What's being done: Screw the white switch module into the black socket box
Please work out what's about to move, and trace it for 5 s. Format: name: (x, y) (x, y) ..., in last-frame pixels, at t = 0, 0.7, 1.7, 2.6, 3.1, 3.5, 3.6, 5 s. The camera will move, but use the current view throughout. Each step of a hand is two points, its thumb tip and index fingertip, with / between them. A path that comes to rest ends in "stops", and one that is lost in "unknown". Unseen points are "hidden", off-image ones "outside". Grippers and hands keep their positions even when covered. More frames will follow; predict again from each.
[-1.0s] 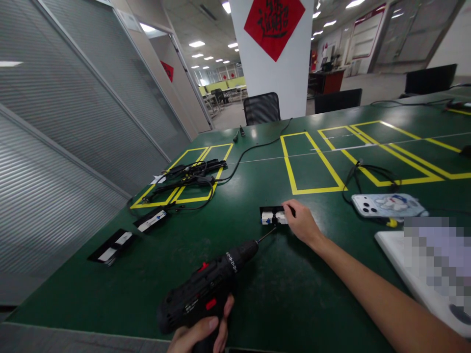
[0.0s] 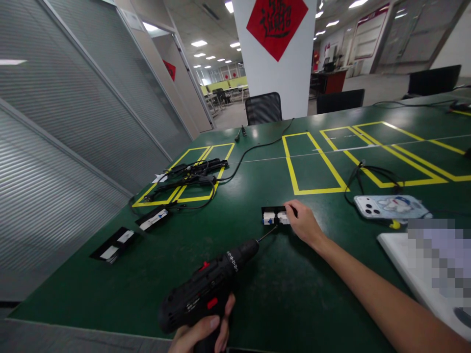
black cordless drill: (208, 288) (207, 288) (206, 288) (205, 287) (206, 291) (255, 310) (276, 319) (292, 284)
right hand: (289, 206)/(283, 210) (289, 206)/(283, 209) (288, 206)/(283, 209) (289, 206)/(283, 208) (289, 207)/(282, 209) (302, 186)/(298, 184) (299, 184)/(295, 182) (288, 209)/(283, 211)

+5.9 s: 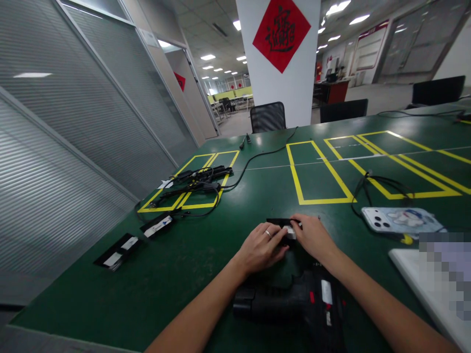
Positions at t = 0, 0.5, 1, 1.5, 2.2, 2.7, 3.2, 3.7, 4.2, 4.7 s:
white switch module: (289, 232) (280, 230) (281, 230) (284, 233) (281, 210) (280, 216) (275, 227) (260, 243) (191, 257) (199, 257)
black socket box: (282, 223) (280, 222) (280, 222) (284, 224) (266, 234) (201, 260) (209, 260) (208, 272) stops
small black retaining clip: hidden (247, 215) (241, 218) (235, 221) stops
left hand: (284, 247)/(291, 231) (252, 222)/(252, 212) (242, 220)/(242, 213) (275, 241)/(281, 219) (270, 246)/(268, 225) (209, 260)/(195, 249) (216, 259)/(203, 243) (257, 250)/(254, 252) (198, 259)/(188, 252) (203, 259)/(198, 258)
right hand: (293, 221)/(288, 222) (293, 221)/(287, 222) (293, 221)/(287, 222) (292, 220)/(286, 219) (293, 213)/(288, 208) (291, 216)/(286, 213) (286, 226)/(282, 227) (277, 242)/(269, 238) (279, 234)/(271, 235) (279, 235)/(273, 236)

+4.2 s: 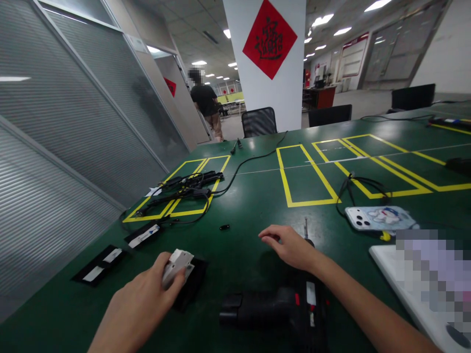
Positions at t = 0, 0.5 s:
left hand: (184, 268)/(174, 261) (190, 268)/(185, 268)

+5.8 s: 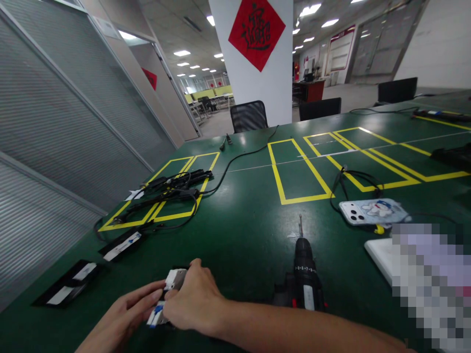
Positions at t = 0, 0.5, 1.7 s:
white switch module: (166, 297) (169, 297) (267, 233)
black socket box: (184, 278) (183, 286) (262, 227)
right hand: (171, 304)/(188, 273) (172, 305)/(189, 270) (285, 214)/(280, 215)

